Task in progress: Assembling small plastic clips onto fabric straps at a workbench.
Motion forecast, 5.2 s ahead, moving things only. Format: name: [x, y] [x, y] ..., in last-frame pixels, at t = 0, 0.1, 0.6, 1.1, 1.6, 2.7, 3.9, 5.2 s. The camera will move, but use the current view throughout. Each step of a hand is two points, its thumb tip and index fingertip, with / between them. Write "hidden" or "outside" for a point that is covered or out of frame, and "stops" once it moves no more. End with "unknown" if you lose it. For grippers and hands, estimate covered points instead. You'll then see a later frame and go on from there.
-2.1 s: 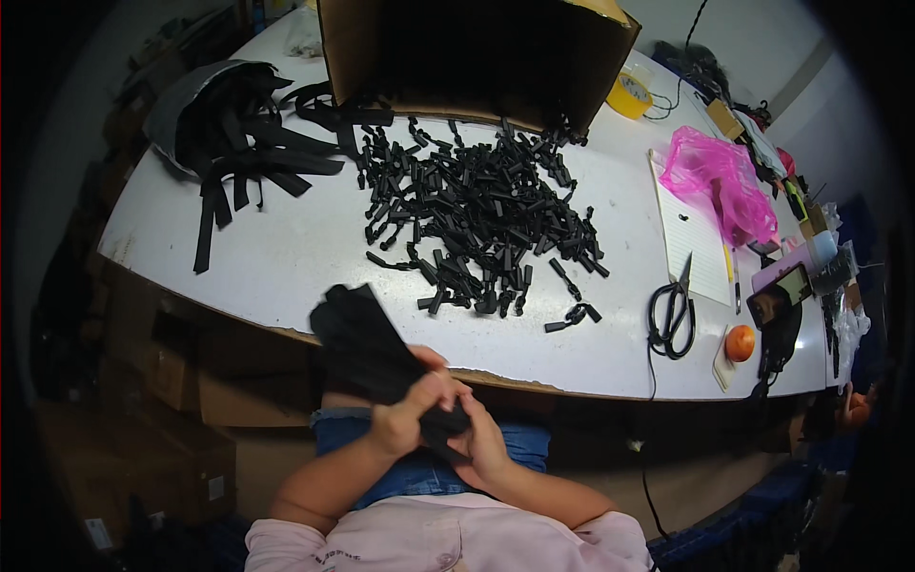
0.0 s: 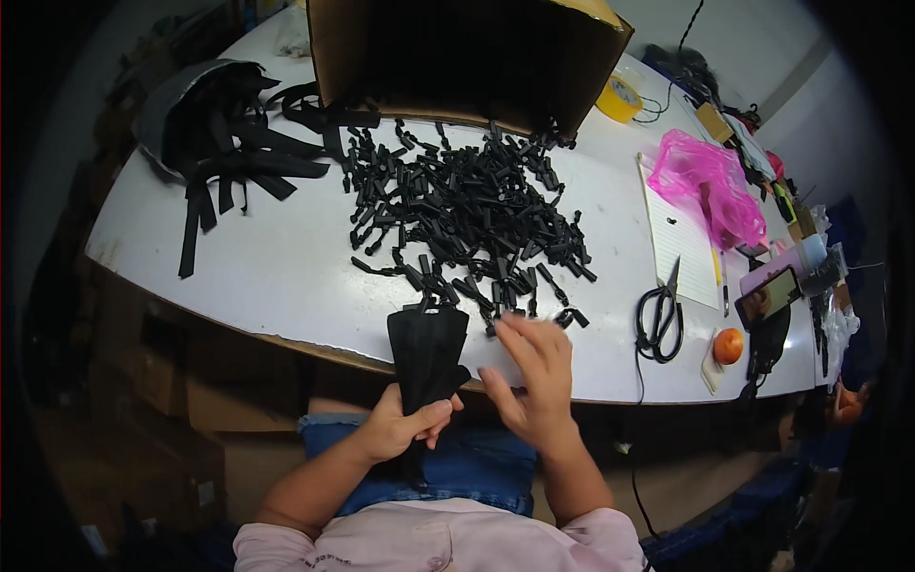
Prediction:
bundle of black fabric straps: [426, 372] [439, 375] [412, 384] [411, 378] [417, 390] [400, 373] [404, 372] [434, 373]
small black plastic clip: [532, 303] [532, 303] [532, 303] [532, 303] [532, 303] [462, 374] [465, 369] hidden
left hand: [445, 400]/[453, 405] [456, 407]/[463, 410] [460, 420]/[453, 402] [451, 407]/[454, 395] [459, 414]/[457, 404] [450, 398]/[449, 381] [448, 402]/[452, 382] [454, 424]/[460, 400]
right hand: [478, 374]/[494, 327] [479, 391]/[489, 358] [472, 419]/[472, 408] [467, 412]/[471, 403] [482, 397]/[481, 384] [469, 406]/[474, 389] [464, 403]/[463, 398] [448, 419]/[453, 401]

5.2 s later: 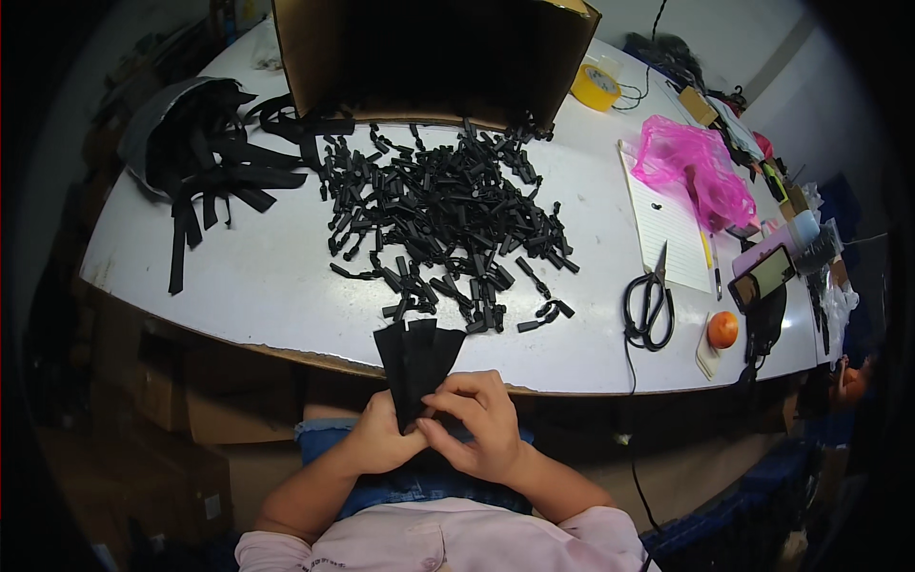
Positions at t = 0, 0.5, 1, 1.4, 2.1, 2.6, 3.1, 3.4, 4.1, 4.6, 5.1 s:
bundle of black fabric straps: [415, 375] [387, 384] [398, 372] [402, 375] [382, 377] [383, 378] [385, 382] [398, 390] [403, 393] [401, 397] [375, 381]
small black plastic clip: [499, 317] [499, 317] [497, 318] [496, 334] [429, 366] [445, 393] [442, 399] [443, 402] [445, 402] [446, 403] hidden
left hand: [439, 425]/[443, 400] [436, 419]/[433, 398] [431, 400]/[437, 395] [439, 404]/[444, 391] [433, 401]/[430, 381] [431, 407]/[433, 388] [432, 405]/[434, 384] [441, 415]/[439, 396] [441, 417]/[441, 402] [446, 419]/[443, 405] [420, 398]/[419, 395]
right hand: [431, 420]/[433, 401] [444, 417]/[442, 413] [497, 349]/[498, 334] [500, 356]/[501, 342] [450, 402]/[451, 388] [453, 403]/[452, 398] [446, 406]/[448, 400] [449, 408]/[444, 407] [451, 415]/[453, 401] [457, 414]/[459, 399] [436, 445]/[448, 438]

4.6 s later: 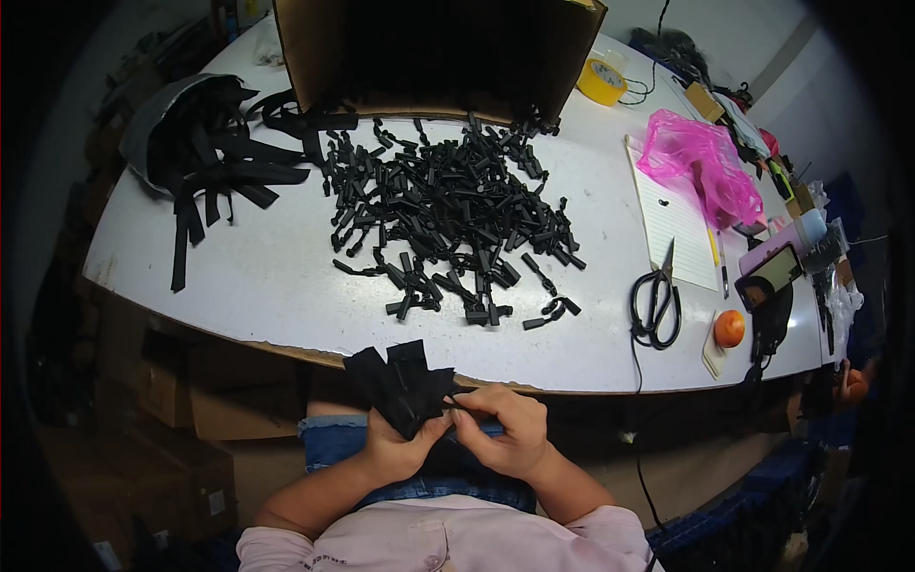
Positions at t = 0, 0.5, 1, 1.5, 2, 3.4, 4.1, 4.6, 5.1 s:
bundle of black fabric straps: [405, 395] [379, 378] [398, 375] [400, 379] [381, 375] [395, 372] [392, 375] [398, 378] [404, 382]
small black plastic clip: hidden hidden hidden hidden hidden [504, 309] [465, 360] [476, 367] [477, 369]
left hand: [451, 417]/[448, 402] [425, 396]/[423, 392] [418, 413]/[441, 399] [441, 417]/[445, 384] [425, 402]/[418, 390] [441, 400]/[440, 389] stops
right hand: [461, 412]/[464, 397] [440, 443]/[452, 436] [449, 417]/[452, 406] [450, 420]/[454, 416] [477, 322]/[499, 267] [525, 323]/[526, 313] [457, 388]/[454, 378] stops

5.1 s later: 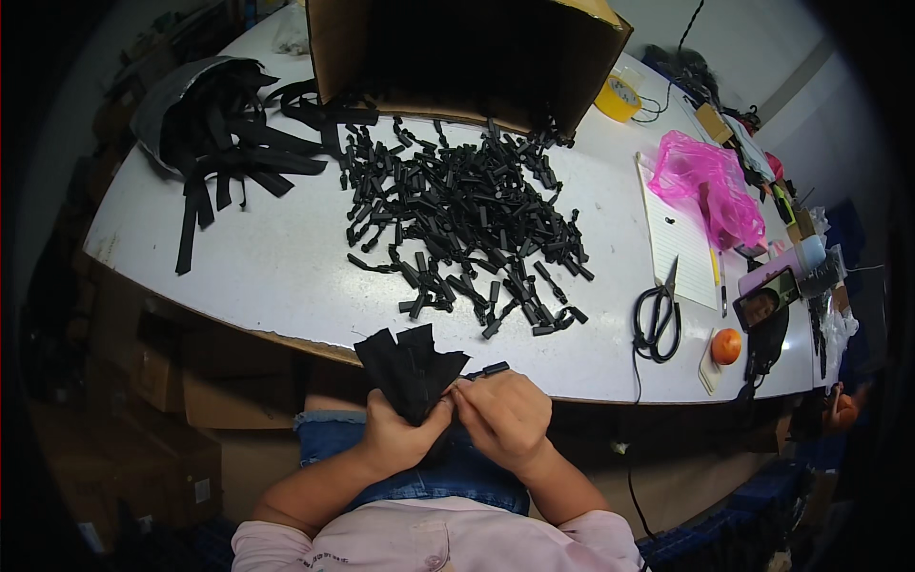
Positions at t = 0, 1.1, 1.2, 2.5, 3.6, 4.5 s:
small black plastic clip: [488, 372] [459, 380] [458, 380] [456, 400] hidden hidden
right hand: [466, 390]/[469, 385] [468, 394]/[469, 382] [468, 394]/[469, 382] [460, 407]/[466, 400] [441, 405]/[445, 386] [527, 318]/[524, 304]

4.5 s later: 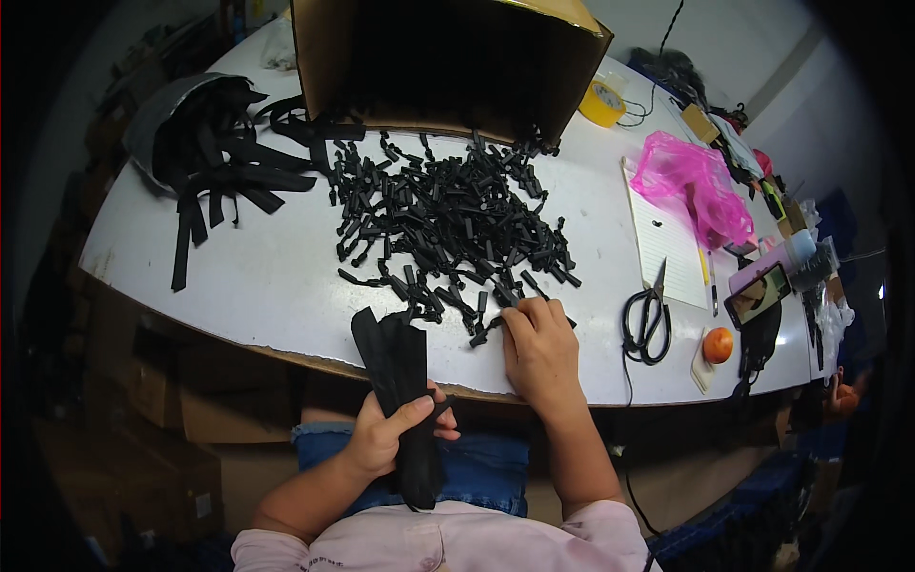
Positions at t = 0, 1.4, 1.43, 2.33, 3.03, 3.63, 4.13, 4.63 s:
small black plastic clip: [508, 299] [439, 381] [439, 381] [442, 395] [443, 406] [443, 403] [446, 414] [443, 413]
left hand: [427, 400]/[436, 391] [438, 402]/[438, 387] [437, 401]/[438, 385] [434, 402]/[438, 383] [438, 414]/[438, 395] [439, 410]/[442, 393] [443, 422]/[447, 402] [440, 420]/[444, 401]
right hand: [514, 325]/[510, 312] [451, 405]/[455, 394] [450, 406]/[455, 396] [445, 406]/[450, 403] [449, 410]/[444, 410] [447, 410]/[448, 408] [449, 418]/[453, 422] [446, 417]/[447, 422]

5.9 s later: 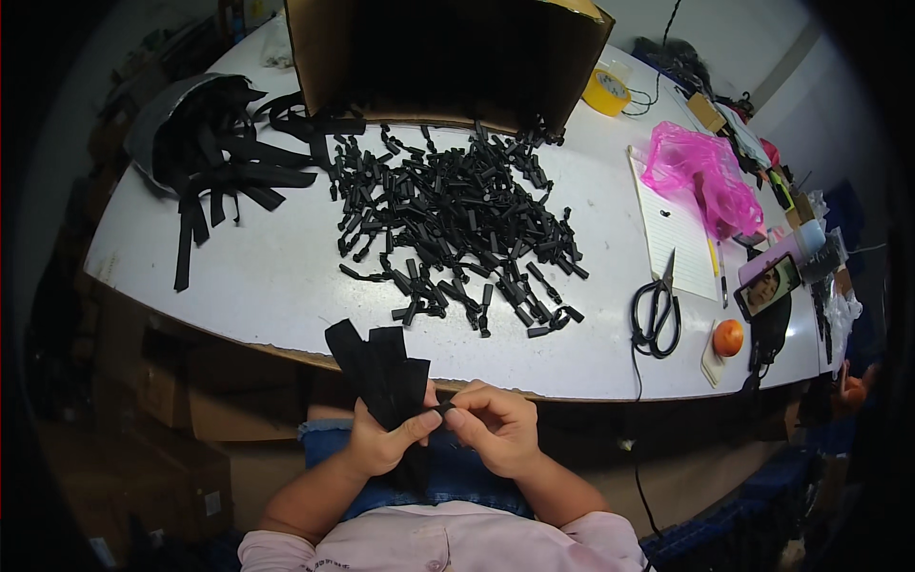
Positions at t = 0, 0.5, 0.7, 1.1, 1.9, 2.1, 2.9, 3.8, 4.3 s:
small black plastic clip: [486, 300] [486, 300] [490, 308] [457, 394] [448, 370] [449, 386] [445, 396] [446, 390] [451, 397]
left hand: [439, 420]/[435, 395] [433, 398]/[437, 384] [436, 397]/[439, 388] [449, 406]/[448, 395] [450, 404]/[452, 388] [441, 397]/[445, 380] [431, 400]/[435, 382] [437, 399]/[441, 382] [443, 411]/[444, 388]
right hand: [452, 420]/[448, 415] [485, 343]/[495, 335] [493, 343]/[501, 337] [470, 407]/[472, 397] [467, 397]/[464, 382] [454, 402]/[457, 388] [458, 400]/[456, 400] [451, 399]/[456, 394] [460, 405]/[452, 406]

